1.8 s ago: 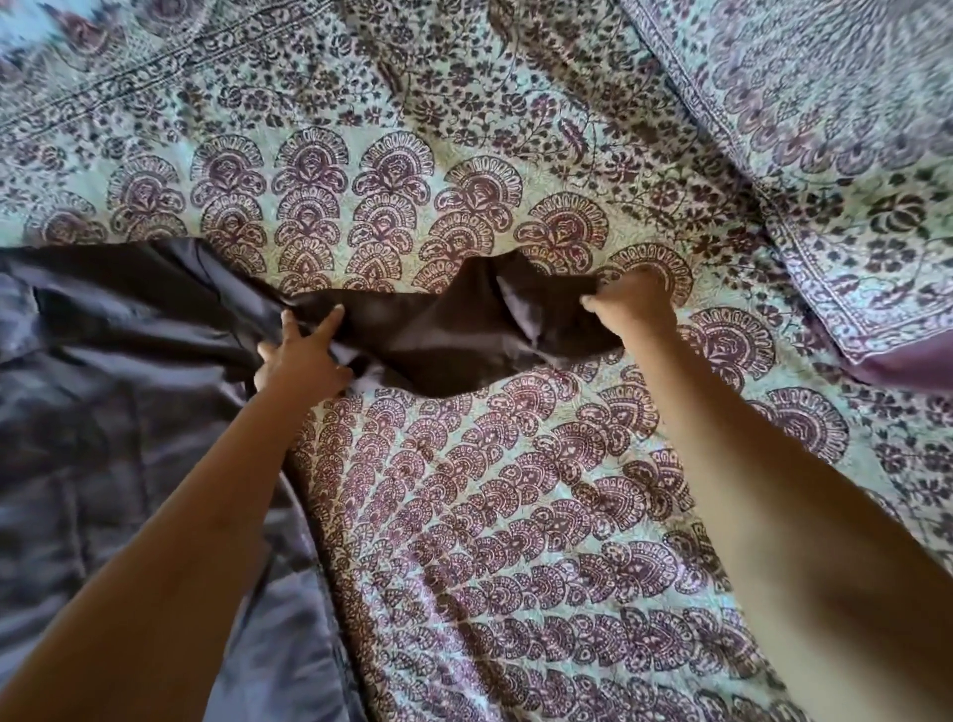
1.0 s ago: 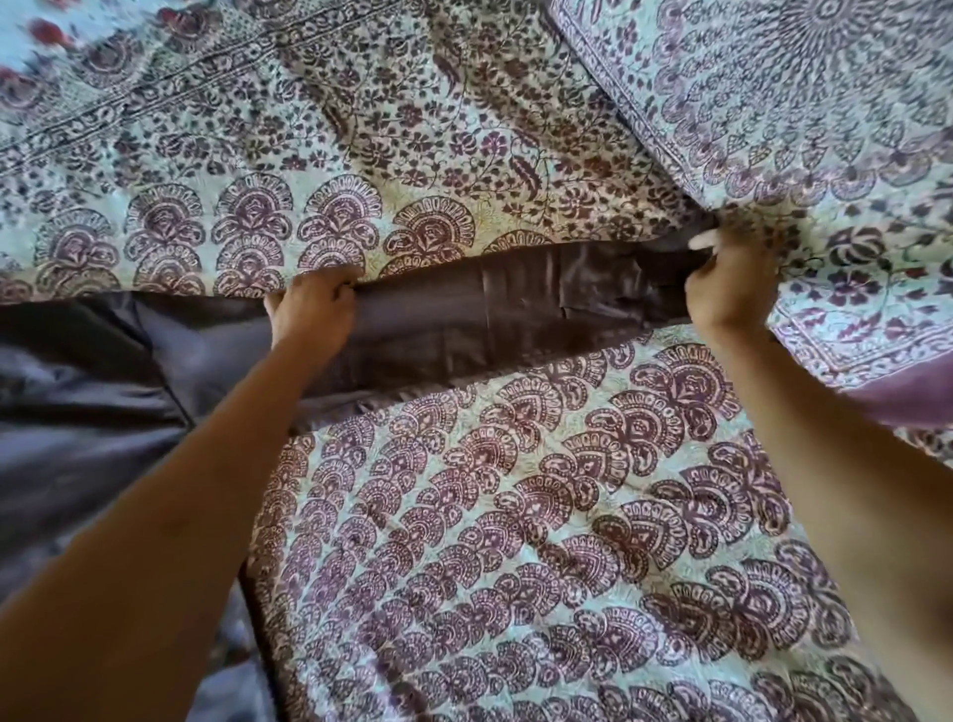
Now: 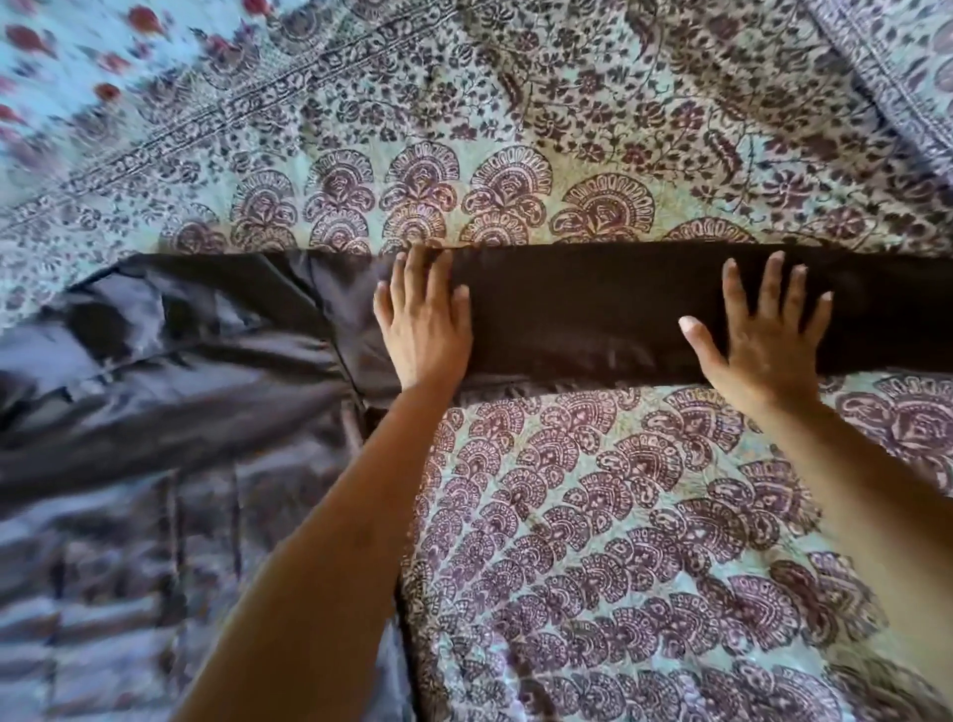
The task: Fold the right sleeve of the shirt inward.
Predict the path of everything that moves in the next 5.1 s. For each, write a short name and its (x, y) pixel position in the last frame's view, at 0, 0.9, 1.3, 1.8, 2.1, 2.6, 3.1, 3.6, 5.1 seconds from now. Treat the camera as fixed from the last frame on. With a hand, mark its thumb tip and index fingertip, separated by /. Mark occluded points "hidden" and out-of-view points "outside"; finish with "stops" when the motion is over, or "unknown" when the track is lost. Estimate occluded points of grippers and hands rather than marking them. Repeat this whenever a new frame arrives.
left hand: (458, 289)/(442, 256) (312, 306)/(295, 270) (313, 308)/(296, 272) (431, 296)/(422, 250) (552, 305)/(531, 260) (547, 306)/(529, 261) (548, 303)/(530, 258) (514, 345)/(492, 305) unknown
right hand: (686, 318)/(736, 266) (341, 351)/(351, 293) (538, 288)/(589, 242) (525, 333)/(546, 284) (744, 324)/(794, 279) (746, 311)/(786, 257) (694, 320)/(713, 266) (741, 370)/(783, 318) outside

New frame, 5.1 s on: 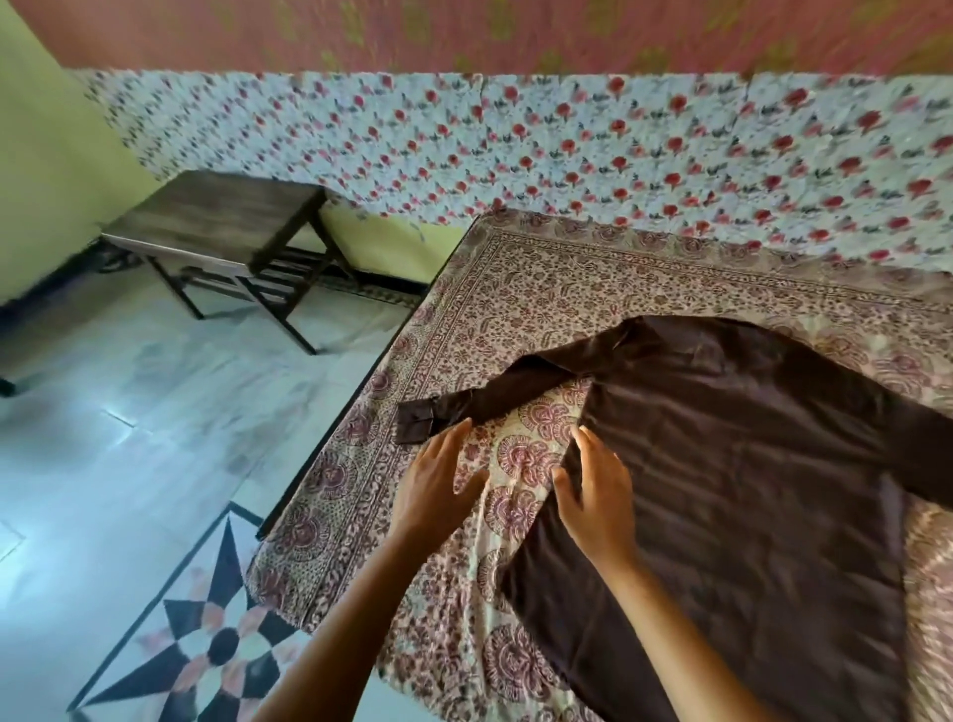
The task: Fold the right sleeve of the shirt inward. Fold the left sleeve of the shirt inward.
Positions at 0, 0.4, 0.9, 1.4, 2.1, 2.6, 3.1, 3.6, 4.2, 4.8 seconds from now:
dark brown long-sleeved shirt: (744, 506) (744, 506) (682, 491) (651, 457) (622, 412) (614, 410) (685, 453) (675, 409) (623, 402) (610, 366)
left hand: (488, 465)/(465, 410) (446, 426)/(435, 394) (426, 407)/(421, 383) (389, 367)/(385, 360) (379, 320)/(381, 312) (404, 335)/(397, 311) (528, 322)/(534, 314) (551, 312)/(552, 312) (573, 309)/(561, 309) (556, 341)/(564, 327)
right hand: (560, 465)/(572, 432) (513, 429)/(527, 413) (475, 406)/(494, 390) (465, 356)/(485, 369) (490, 361)/(489, 365) (528, 358)/(524, 376) (594, 374)/(611, 372) (614, 344)/(629, 331) (619, 332)/(635, 319) (613, 343)/(626, 327)

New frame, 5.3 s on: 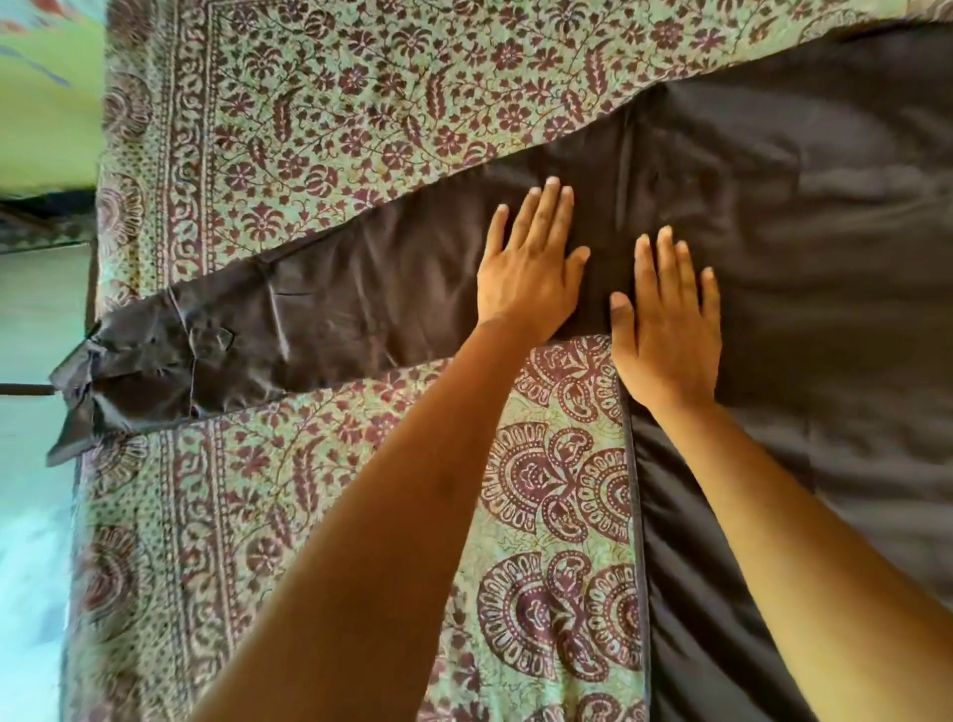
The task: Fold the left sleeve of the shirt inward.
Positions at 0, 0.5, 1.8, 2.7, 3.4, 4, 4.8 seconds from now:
left hand: (574, 249)/(555, 191) (362, 260)/(322, 215) (85, 313)/(30, 289) (152, 375)/(113, 338) (401, 673)/(316, 547) unknown
right hand: (620, 298)/(646, 244) (595, 286)/(637, 229) (329, 348)/(350, 287) (328, 349)/(346, 285) (750, 640)/(756, 496) unknown

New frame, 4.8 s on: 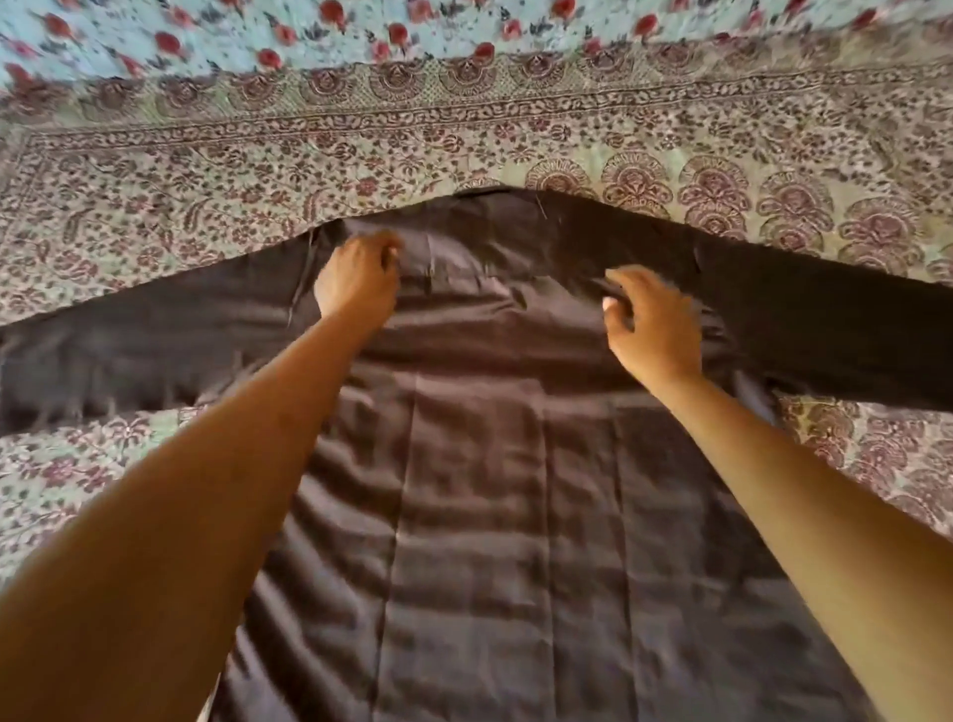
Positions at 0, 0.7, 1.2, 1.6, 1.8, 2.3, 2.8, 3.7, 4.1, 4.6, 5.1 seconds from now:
dark brown long-sleeved shirt: (514, 514) (504, 448) (526, 487) (526, 487) (526, 487) (526, 487) (526, 487) (526, 487) (505, 453) (538, 525) (589, 464)
left hand: (383, 248)/(396, 240) (404, 202)/(406, 195) (335, 285)/(306, 257) (360, 429)/(341, 388) (278, 462)/(239, 429) (301, 553)/(261, 510) outside/(240, 710) (217, 715)/(187, 682) outside/(238, 711) outside outside
right hand: (611, 295)/(611, 269) (606, 196)/(611, 192) (544, 301)/(568, 260) (521, 428)/(547, 383) (522, 439)/(553, 395) (650, 565)/(691, 518) (721, 710)/(785, 674) (344, 533)/(350, 479) (248, 456)/(264, 396) (324, 414)/(345, 328) (465, 494)/(485, 423)

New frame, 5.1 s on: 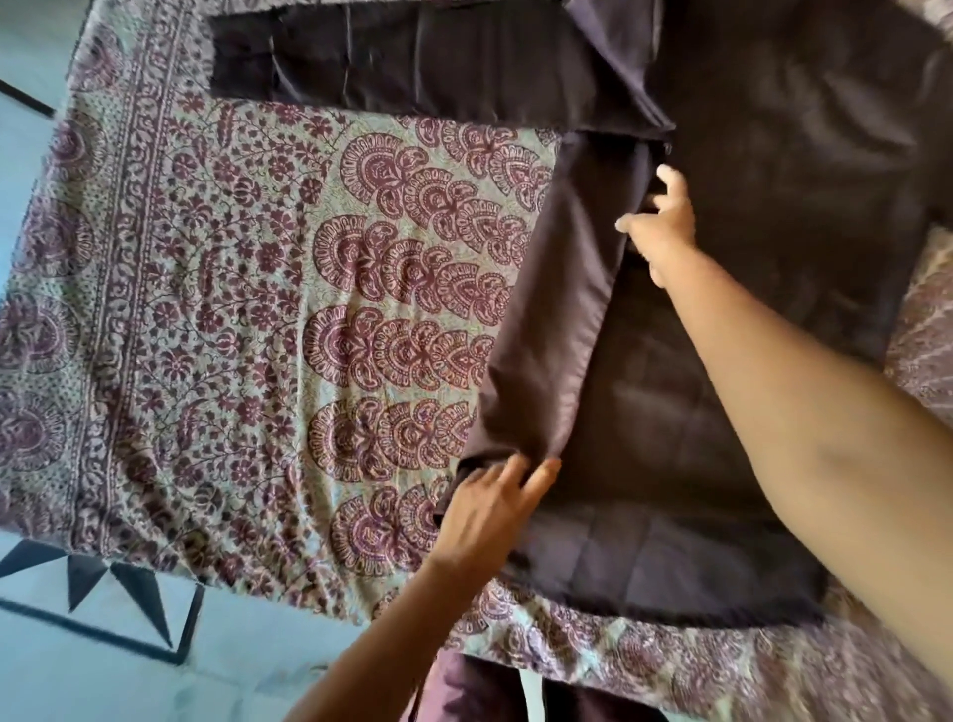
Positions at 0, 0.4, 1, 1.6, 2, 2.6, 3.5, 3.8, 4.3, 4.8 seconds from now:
dark brown long-sleeved shirt: (715, 253) (714, 276) (702, 294) (703, 294) (710, 296) (715, 238) (714, 220) (717, 307) (700, 292) (695, 252)
left hand: (514, 505)/(547, 459) (466, 521)/(471, 526) (441, 533)/(439, 486) (434, 541)/(434, 523) (434, 514)/(442, 510) (363, 129)/(347, 116) (723, 23)/outside (785, 203)/(812, 174) (643, 111)/(656, 114) outside
right hand: (619, 226)/(654, 174) (574, 300)/(611, 282) (511, 481)/(514, 478) (516, 518)/(516, 526) (526, 480)/(560, 508) (547, 159)/(570, 92) outside (935, 138)/(929, 103) outside/(951, 127) outside

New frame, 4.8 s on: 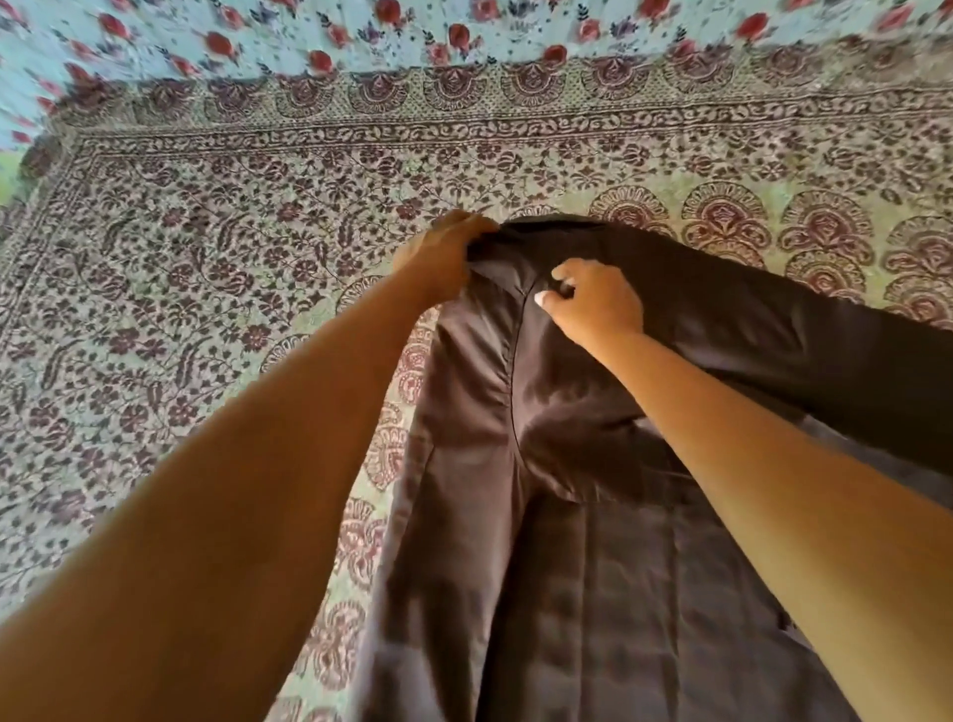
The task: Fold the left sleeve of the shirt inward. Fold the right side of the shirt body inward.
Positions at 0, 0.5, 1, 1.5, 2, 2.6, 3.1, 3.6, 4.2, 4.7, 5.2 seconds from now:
dark brown long-sleeved shirt: (618, 543) (603, 527) (617, 552) (617, 552) (617, 552) (617, 552) (617, 552) (617, 552) (559, 557) (601, 644) (627, 572)
left hand: (458, 254)/(491, 225) (438, 245)/(435, 213) (435, 249)/(419, 222) (454, 626)/(497, 569) outside outside outside outside (881, 596)/(768, 492) outside outside
right hand: (542, 285)/(550, 270) (543, 258)/(546, 245) (515, 337)/(534, 295) (514, 335)/(537, 284) (481, 474)/(487, 410) (435, 695)/(439, 606) outside/(457, 685) outside/(628, 679) outside (915, 718)/(884, 666) (596, 719)/(641, 683)

